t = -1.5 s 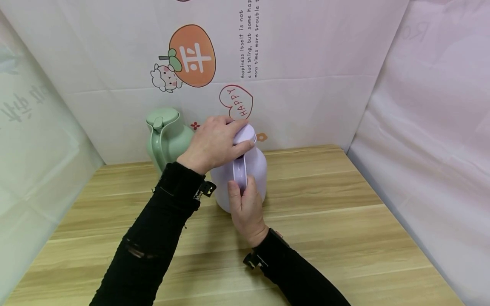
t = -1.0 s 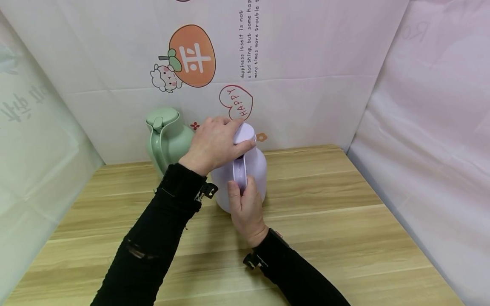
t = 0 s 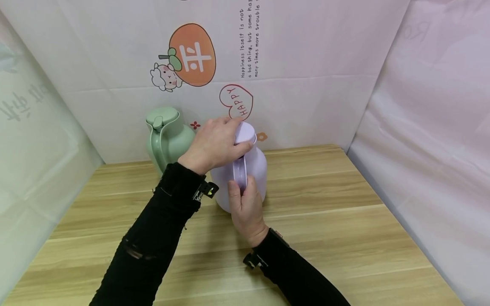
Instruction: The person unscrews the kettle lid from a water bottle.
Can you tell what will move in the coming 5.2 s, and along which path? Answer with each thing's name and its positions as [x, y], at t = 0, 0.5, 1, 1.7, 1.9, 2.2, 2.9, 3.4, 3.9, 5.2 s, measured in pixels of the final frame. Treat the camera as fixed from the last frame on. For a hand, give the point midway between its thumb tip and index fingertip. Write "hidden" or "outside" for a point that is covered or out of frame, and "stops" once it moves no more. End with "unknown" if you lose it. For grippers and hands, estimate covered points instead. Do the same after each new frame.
purple thermos kettle: [239, 173] [239, 173] [240, 172] [241, 166] [244, 164] [248, 160] [254, 155] [257, 152] [260, 151] [264, 149]
purple and white kettle lid: [242, 133] [241, 133] [232, 119] [199, 129] [199, 137] [204, 149] [212, 165] [217, 169] [221, 171] [227, 171]
left hand: [252, 131] [252, 129] [238, 110] [196, 119] [195, 128] [198, 141] [205, 159] [211, 165] [217, 168] [226, 168]
right hand: [239, 181] [238, 181] [239, 181] [250, 174] [254, 170] [259, 165] [266, 158] [271, 151] [274, 150] [281, 148]

